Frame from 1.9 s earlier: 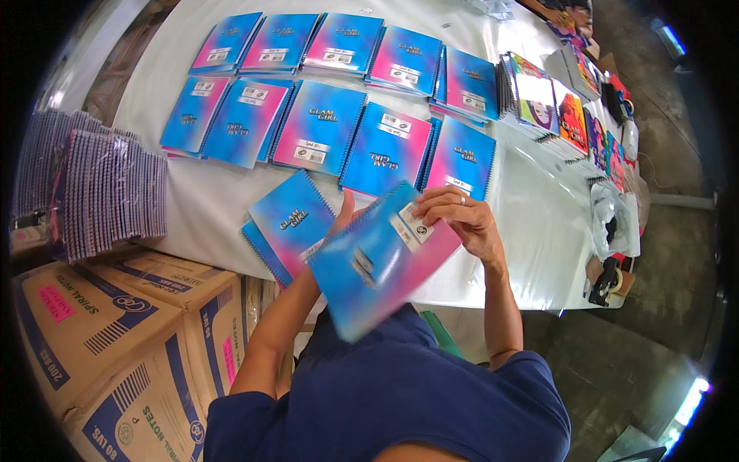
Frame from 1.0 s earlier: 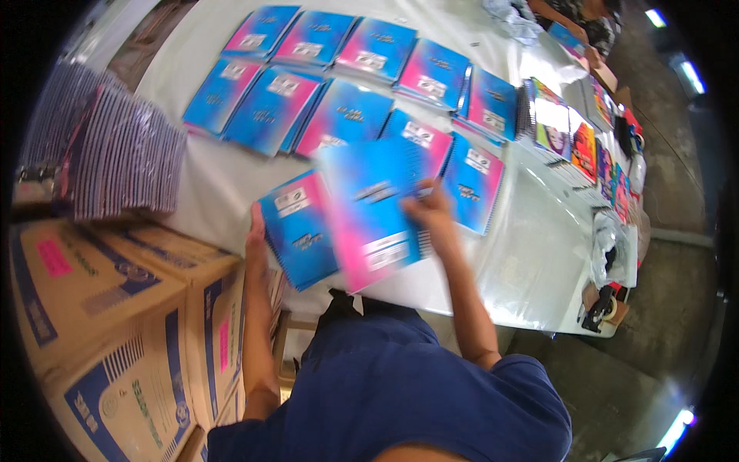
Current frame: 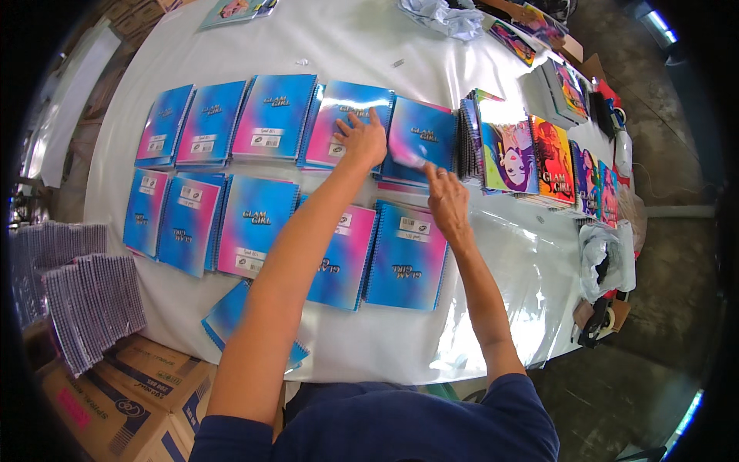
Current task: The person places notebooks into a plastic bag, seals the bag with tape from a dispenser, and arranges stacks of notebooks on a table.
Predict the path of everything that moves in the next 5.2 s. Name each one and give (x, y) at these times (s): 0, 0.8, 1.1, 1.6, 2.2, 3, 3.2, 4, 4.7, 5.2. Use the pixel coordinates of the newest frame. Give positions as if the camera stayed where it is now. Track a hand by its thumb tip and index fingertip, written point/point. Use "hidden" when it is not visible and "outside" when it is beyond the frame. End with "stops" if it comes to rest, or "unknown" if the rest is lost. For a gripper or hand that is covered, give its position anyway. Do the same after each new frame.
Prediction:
stack of blue and pink spiral notebooks: (252, 328) (252, 328) (252, 328) (252, 328) (252, 328) (236, 352) (250, 338) stops
blue and pink spiral notebook: (421, 140) (326, 250) (231, 307) (255, 329) (255, 329) hidden hidden hidden hidden hidden
blue and pink spiral notebook: (348, 125) (270, 310) (254, 323) hidden hidden hidden hidden hidden hidden hidden
blue and pink spiral notebook: (275, 115) (275, 115) (275, 115) (275, 115) (321, 114) (244, 343) (255, 331) (257, 336) hidden hidden
blue and pink spiral notebook: (164, 124) (164, 124) (164, 124) (164, 124) (164, 124) (164, 124) (164, 124) (174, 135) (257, 344) (257, 337)
left hand: (388, 139)/(367, 112) (255, 334)/(260, 302) (238, 350)/(259, 340) (210, 309)/(203, 289) (245, 121)/(235, 94) (235, 356)/(239, 337) (201, 342)/(186, 322) (182, 147)/(183, 127) (230, 338)/(208, 326) (238, 339)/(213, 321)
right hand: (435, 183)/(431, 171) (413, 284)/(411, 279) (331, 342)/(313, 333) (313, 228)/(307, 217) (355, 129)/(364, 125) (284, 354)/(281, 322) (294, 338)/(305, 328) (295, 310)/(297, 303) (265, 321)/(281, 310) (259, 339)/(275, 312)

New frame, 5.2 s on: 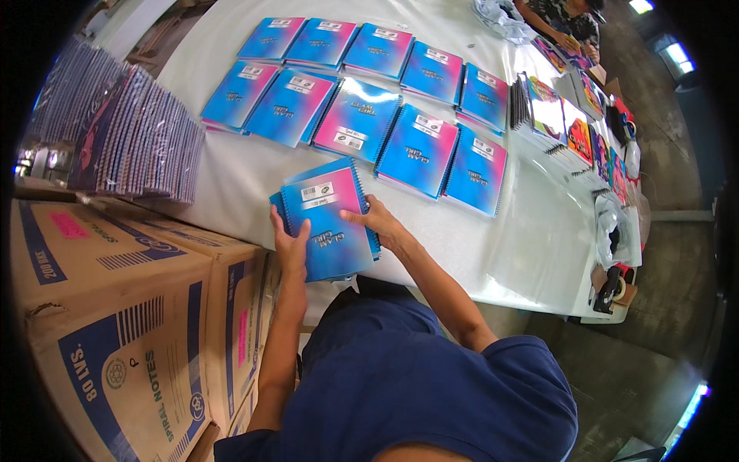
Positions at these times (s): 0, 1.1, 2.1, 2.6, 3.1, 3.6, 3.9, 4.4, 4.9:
stack of blue and pink spiral notebooks: (327, 222) (387, 207) (388, 210) (403, 220) (555, 241) (549, 238) stops
clear plastic wrapping bag: (540, 231) (540, 231) (540, 231) (540, 231) (540, 231) (540, 231) (540, 231) (528, 248) (555, 250)
left hand: (307, 221)/(278, 205) (367, 229)/(339, 167) (344, 233)/(338, 192) (351, 237)/(354, 204) (547, 221)/(538, 213) (535, 219)/(528, 212) (536, 218)/(529, 207) (512, 219)/(512, 201) (537, 216)/(530, 197)
right hand: (341, 212)/(350, 203) (399, 239)/(415, 188) (400, 236)/(418, 187) (415, 249)/(444, 194) (570, 243)/(560, 240) (561, 237)/(553, 242) (573, 250)/(577, 259) (572, 281)/(577, 284) (579, 269)/(582, 267)

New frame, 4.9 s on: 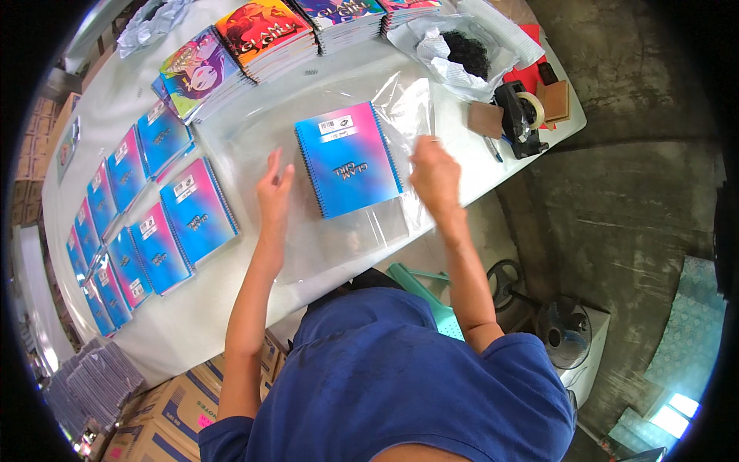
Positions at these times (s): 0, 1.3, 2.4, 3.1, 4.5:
left hand: (292, 167)/(276, 151) (336, 170)/(295, 144) (355, 256)/(372, 215) (254, 179)/(228, 161) (343, 150)/(369, 102)
right hand: (415, 159)/(416, 154) (380, 163)/(369, 155) (344, 181)/(349, 180) (346, 170)/(351, 178) (387, 182)/(361, 172)

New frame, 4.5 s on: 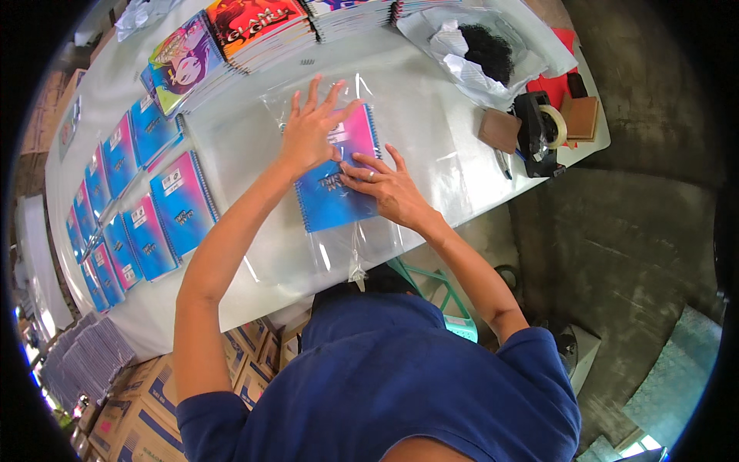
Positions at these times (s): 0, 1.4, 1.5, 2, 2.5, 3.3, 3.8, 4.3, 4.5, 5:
stack of blue and pink spiral notebooks: (335, 169) (335, 169) (335, 169) (338, 168) (336, 192) stops
clear plastic wrapping bag: (335, 176) (337, 172) (337, 174) (339, 169) (340, 200) (328, 205) (332, 196) (331, 200) (329, 196) (334, 187)
left hand: (331, 153)/(361, 103) (331, 153)/(359, 89) (332, 152)/(361, 91) (303, 153)/(272, 134) (326, 236)/(275, 151) (263, 243)/(239, 206) (295, 234)/(292, 198) (315, 216)/(312, 190) (308, 202)/(307, 177) (305, 187)/(312, 169)
right hand: (376, 192)/(347, 181) (341, 169)/(354, 160) (341, 169)/(351, 156) (350, 163)/(374, 122) (372, 219)/(394, 139) (435, 216)/(434, 161) (381, 215)/(374, 185) (373, 209)/(377, 198) (367, 198)/(374, 185) (358, 172)/(357, 161)

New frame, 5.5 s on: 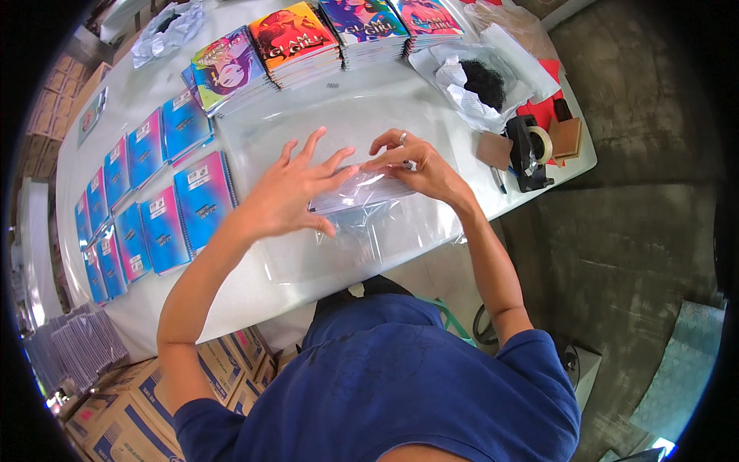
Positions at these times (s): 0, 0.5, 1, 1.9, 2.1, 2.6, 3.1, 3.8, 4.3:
stack of blue and pink spiral notebooks: (361, 187) (366, 183) (366, 183) (362, 187) (360, 189) (383, 166) (338, 200) (315, 216) (328, 212)
clear plastic wrapping bag: (361, 193) (358, 190) (346, 189) (362, 191) (363, 192) (387, 166) (345, 207) (316, 222) (329, 219)
left hand: (328, 216)/(353, 171) (325, 207)/(350, 185) (311, 209)/(332, 186) (350, 181)/(359, 153) (336, 151)/(350, 133) (211, 203)/(203, 177) (318, 225)/(295, 148) (288, 231)/(270, 193) (310, 226)/(322, 195)
right hand: (387, 189)/(366, 167) (551, 173)/(554, 175) (550, 187)/(545, 184) (355, 206)/(365, 222) (342, 231)/(355, 231) (337, 199)/(323, 188) (378, 221)/(369, 163) (322, 207)/(303, 160) (379, 167)/(341, 116)

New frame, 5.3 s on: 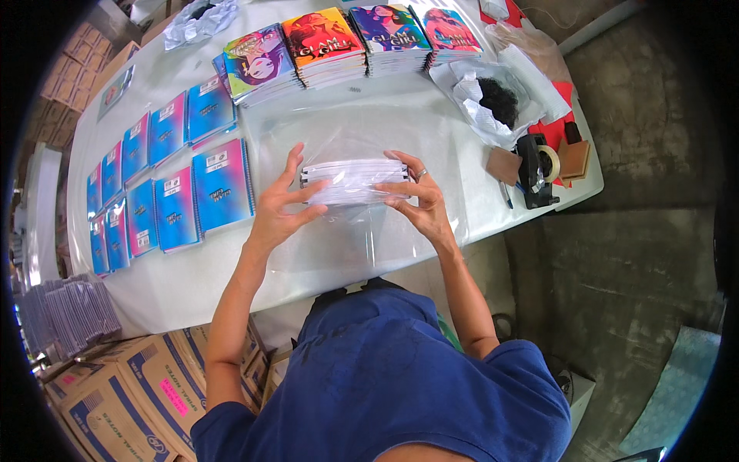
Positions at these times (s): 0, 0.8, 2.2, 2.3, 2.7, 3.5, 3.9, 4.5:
stack of blue and pink spiral notebooks: (354, 182) (348, 183) (346, 186) (345, 186) (354, 192) (392, 178) (396, 179) (371, 185)
clear plastic wrapping bag: (354, 185) (348, 183) (346, 189) (345, 189) (356, 196) (394, 182) (399, 183) (370, 187)
left hand: (322, 208)/(326, 181) (327, 203)/(334, 178) (321, 209)/(358, 177) (322, 209)/(360, 185) (325, 210)/(363, 192) (321, 206)/(345, 151) (323, 207)/(345, 148) (342, 203)/(352, 145)
right hand: (382, 205)/(379, 188) (378, 193)/(381, 184) (403, 196)/(377, 180) (392, 213)/(383, 200) (360, 217)/(357, 223) (546, 187)/(545, 190) (550, 214)/(550, 213) (352, 204)/(356, 222)

